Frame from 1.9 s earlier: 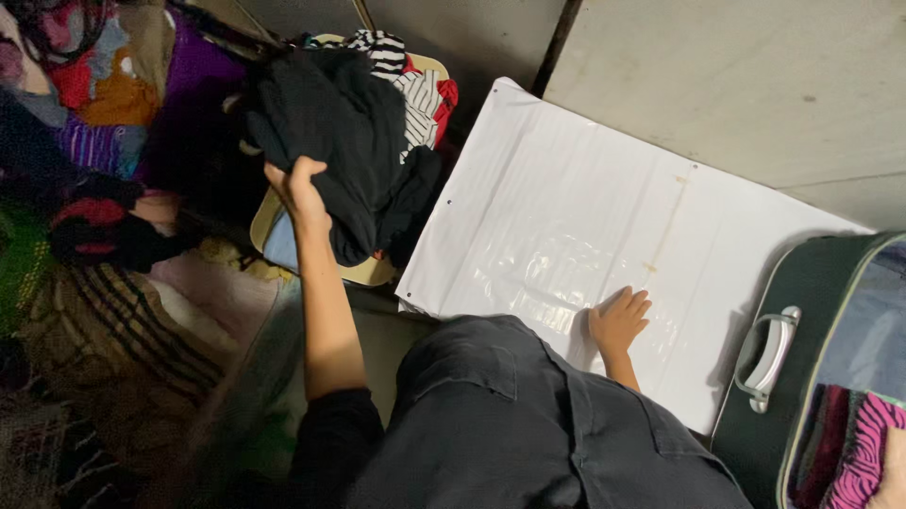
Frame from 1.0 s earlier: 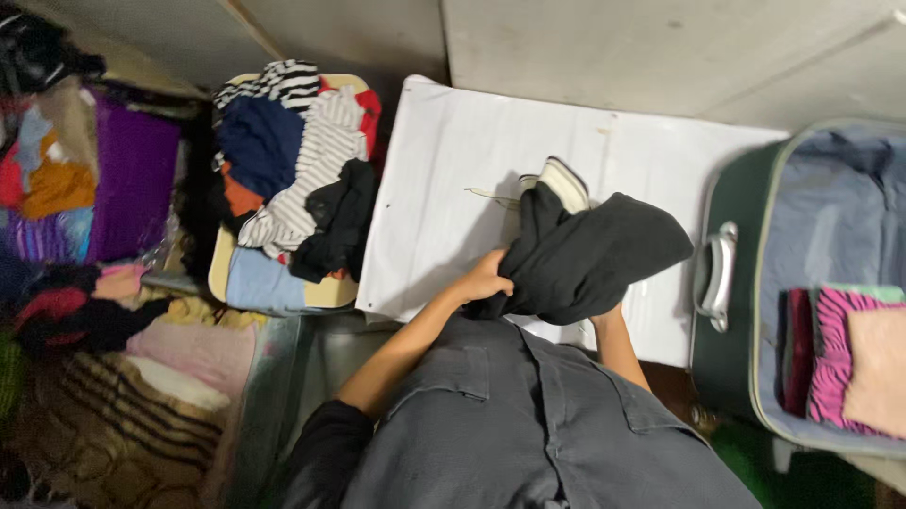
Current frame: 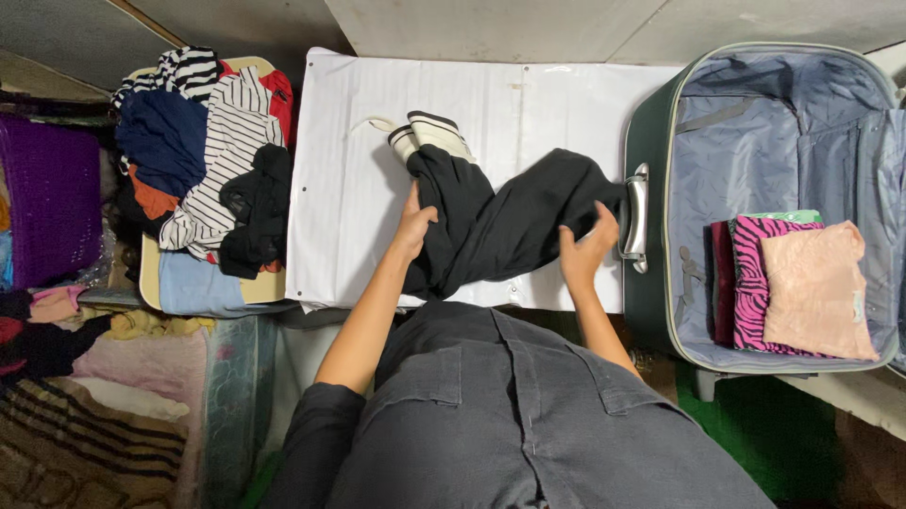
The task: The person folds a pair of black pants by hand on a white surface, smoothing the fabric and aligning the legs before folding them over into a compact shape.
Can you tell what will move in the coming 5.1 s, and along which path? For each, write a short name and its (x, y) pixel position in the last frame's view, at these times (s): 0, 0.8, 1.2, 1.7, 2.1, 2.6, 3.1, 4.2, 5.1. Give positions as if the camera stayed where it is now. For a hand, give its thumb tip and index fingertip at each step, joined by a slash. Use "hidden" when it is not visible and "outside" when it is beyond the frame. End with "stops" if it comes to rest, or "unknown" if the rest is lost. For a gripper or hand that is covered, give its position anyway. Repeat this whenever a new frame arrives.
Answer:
black pants with cream waistband: (495, 226) (480, 201) (497, 178) (497, 192) (497, 164) (497, 161) (490, 163) (492, 191) (502, 194)
left hand: (433, 217)/(425, 172) (377, 191)/(380, 142) (403, 161)/(377, 134) (428, 244)/(424, 238) (364, 144)/(356, 140) (439, 213)/(438, 214) (438, 219)/(440, 208) (344, 219)/(342, 224) (338, 233)/(331, 222)
right hand: (565, 230)/(597, 207) (570, 189)/(570, 177) (577, 143)/(576, 137) (526, 216)/(531, 224) (617, 151)/(608, 151) (467, 208)/(487, 207) (456, 220)/(465, 212) (613, 243)/(613, 247) (639, 262)/(631, 223)

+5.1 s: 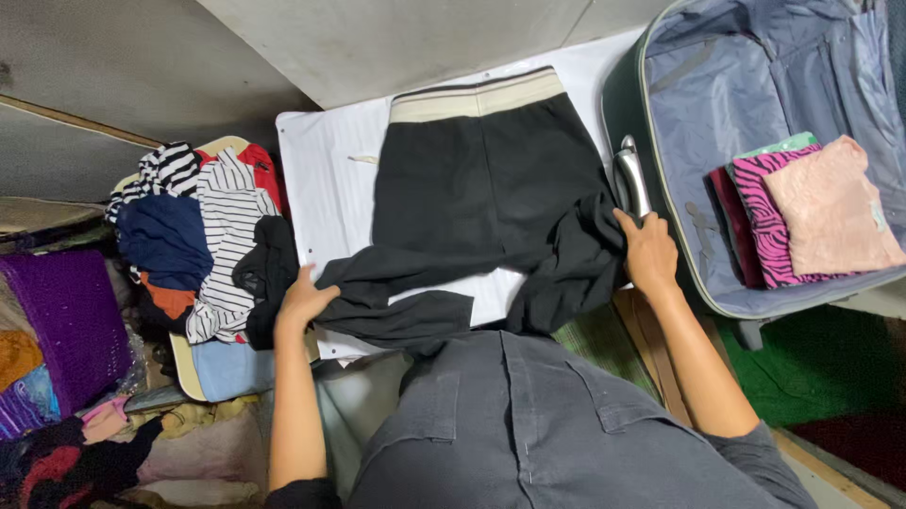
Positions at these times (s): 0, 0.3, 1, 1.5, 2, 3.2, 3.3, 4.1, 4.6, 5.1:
black pants with cream waistband: (484, 212) (484, 213) (494, 217) (490, 216) (493, 213) (503, 224) (503, 227) (499, 221) (498, 218) (484, 220)
left hand: (339, 292)/(331, 282) (393, 309)/(351, 267) (414, 326)/(395, 273) (420, 286)/(406, 273) (436, 300)/(425, 270) (448, 314)/(462, 289) (456, 326)/(471, 301) (456, 281)/(464, 253) (454, 282)/(457, 243) (440, 243)/(430, 205)
right hand: (636, 242)/(617, 207) (580, 283)/(622, 244) (612, 316)/(604, 298) (478, 332)/(468, 302) (501, 344)/(504, 341) (631, 334)/(637, 335) (624, 339)/(630, 340) (477, 355)/(468, 333) (529, 347)/(531, 343) (541, 216)/(552, 186)

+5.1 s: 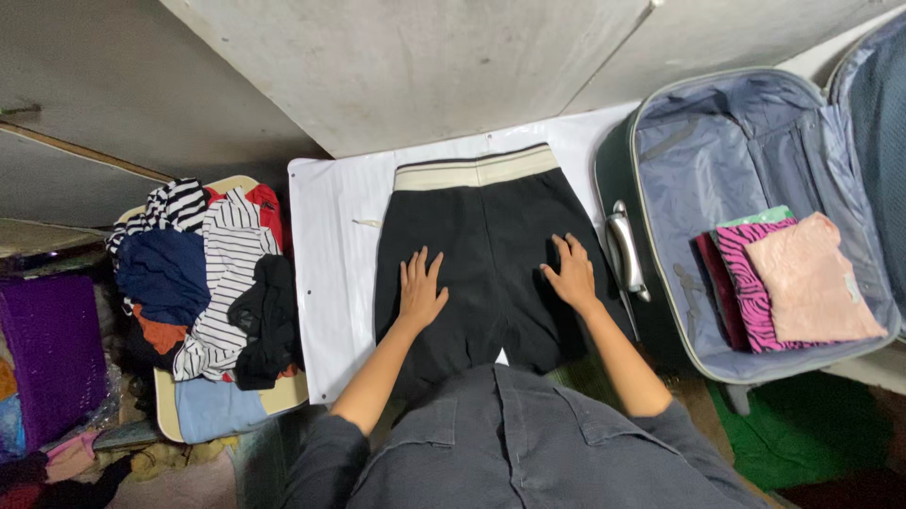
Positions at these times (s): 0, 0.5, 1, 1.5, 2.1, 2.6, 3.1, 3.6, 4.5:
black pants with cream waistband: (490, 269) (475, 258) (468, 243) (473, 253) (477, 277) (469, 270) stops
left hand: (447, 289)/(439, 253) (436, 242)/(417, 203) (434, 217)/(421, 186) (447, 257)/(434, 219) (459, 254)/(449, 221) (414, 247)/(395, 218) (413, 233)/(393, 206) (422, 245)/(411, 217) (433, 254)/(421, 223)
right hand: (544, 268)/(555, 241) (506, 215)/(523, 178) (480, 199)/(494, 160) (460, 243)/(466, 208) (454, 255)/(457, 221) (495, 221)/(506, 185) (495, 213)/(511, 182) (481, 224)/(489, 189) (455, 242)/(453, 208)

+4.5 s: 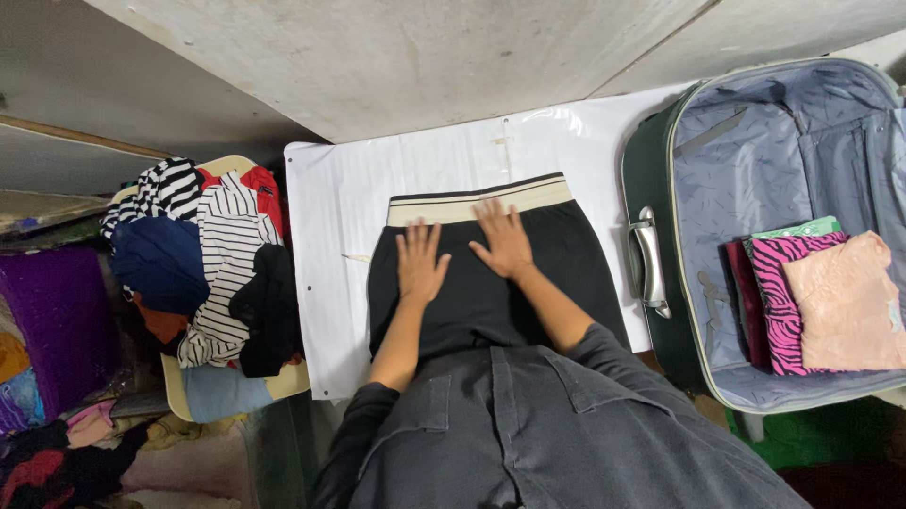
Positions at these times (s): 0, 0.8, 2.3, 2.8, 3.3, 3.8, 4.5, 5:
black pants with cream waistband: (487, 276) (489, 278) (496, 292) (496, 297) (500, 298) (502, 302) (487, 260) (478, 248)
left hand: (448, 257)/(437, 225) (458, 279)/(443, 247) (444, 314)/(433, 282) (434, 322)/(439, 288) (436, 321)/(428, 288) (444, 342)/(429, 308) (430, 245)/(415, 214) (424, 198)/(408, 168)
right hand: (472, 246)/(472, 210) (498, 271)/(504, 236) (514, 298)/(524, 261) (544, 292)/(556, 259) (543, 313)/(561, 276) (557, 311)/(576, 278) (532, 223)/(550, 191) (527, 173)/(545, 140)

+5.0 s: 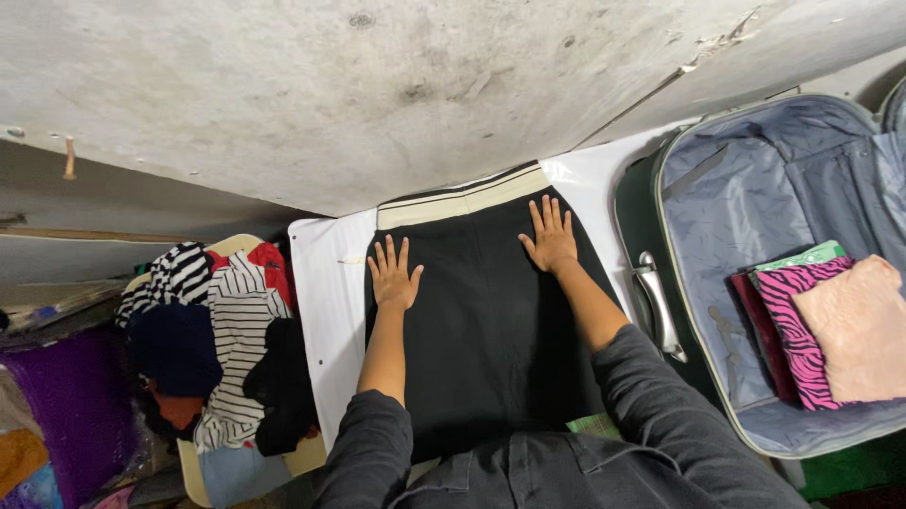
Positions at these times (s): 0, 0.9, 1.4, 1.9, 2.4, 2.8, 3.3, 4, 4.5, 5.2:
black pants with cream waistband: (478, 311) (488, 314) (488, 317) (494, 319) (495, 319) (497, 320) (497, 313) (495, 316) (492, 311) (490, 311)
left hand: (421, 266)/(403, 238) (445, 345)/(429, 316) (385, 378)/(363, 354) (469, 381)/(459, 348) (380, 403)/(351, 383) (501, 412)/(494, 373) (413, 427)/(394, 397) (490, 420)/(487, 381) (403, 417)/(380, 389) (474, 392)/(461, 365)
right hand: (519, 234)/(534, 201) (485, 341)/(492, 304) (567, 318)/(590, 285) (501, 363)/(503, 326) (581, 338)/(602, 305) (498, 408)/(501, 364) (591, 365)/(613, 333) (516, 404)/(519, 363) (607, 364)/(637, 337) (608, 368)/(640, 344)

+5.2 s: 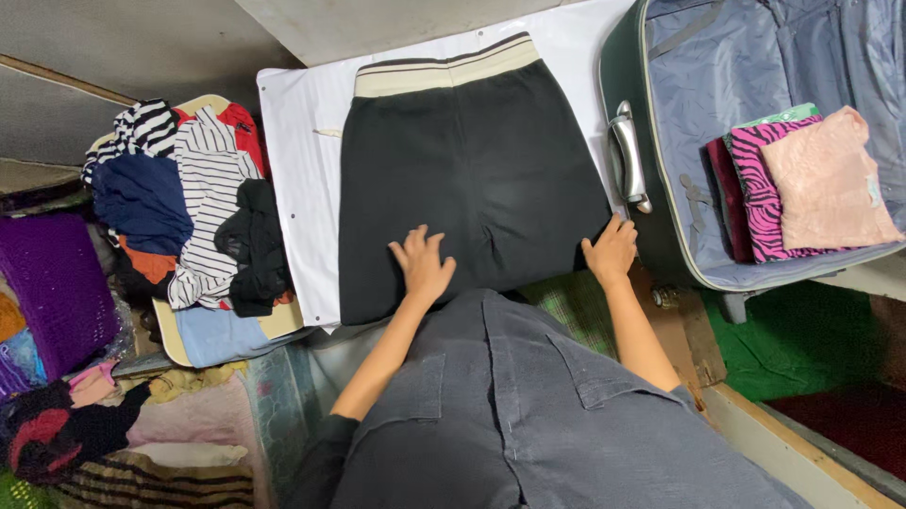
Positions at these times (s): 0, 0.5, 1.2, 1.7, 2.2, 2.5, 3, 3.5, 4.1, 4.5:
black pants with cream waistband: (467, 181) (467, 182) (463, 187) (471, 197) (461, 189) (463, 196) (464, 187) (422, 176) (383, 190) (373, 204)
left hand: (449, 260)/(437, 235) (424, 267)/(408, 235) (465, 268)/(457, 238) (566, 285)/(584, 272) (586, 252)/(609, 241) (584, 242)/(601, 237) (593, 253)/(578, 248) (484, 235)/(491, 221) (371, 273)/(371, 252) (355, 281)/(346, 261)
right hand: (584, 241)/(618, 216) (565, 249)/(586, 216) (575, 231)/(609, 205) (555, 132)/(569, 106) (528, 80)/(529, 68) (538, 76)/(533, 79) (546, 61)/(538, 59) (494, 16)/(496, 21) (325, 82)/(322, 77) (388, 98)/(404, 76)

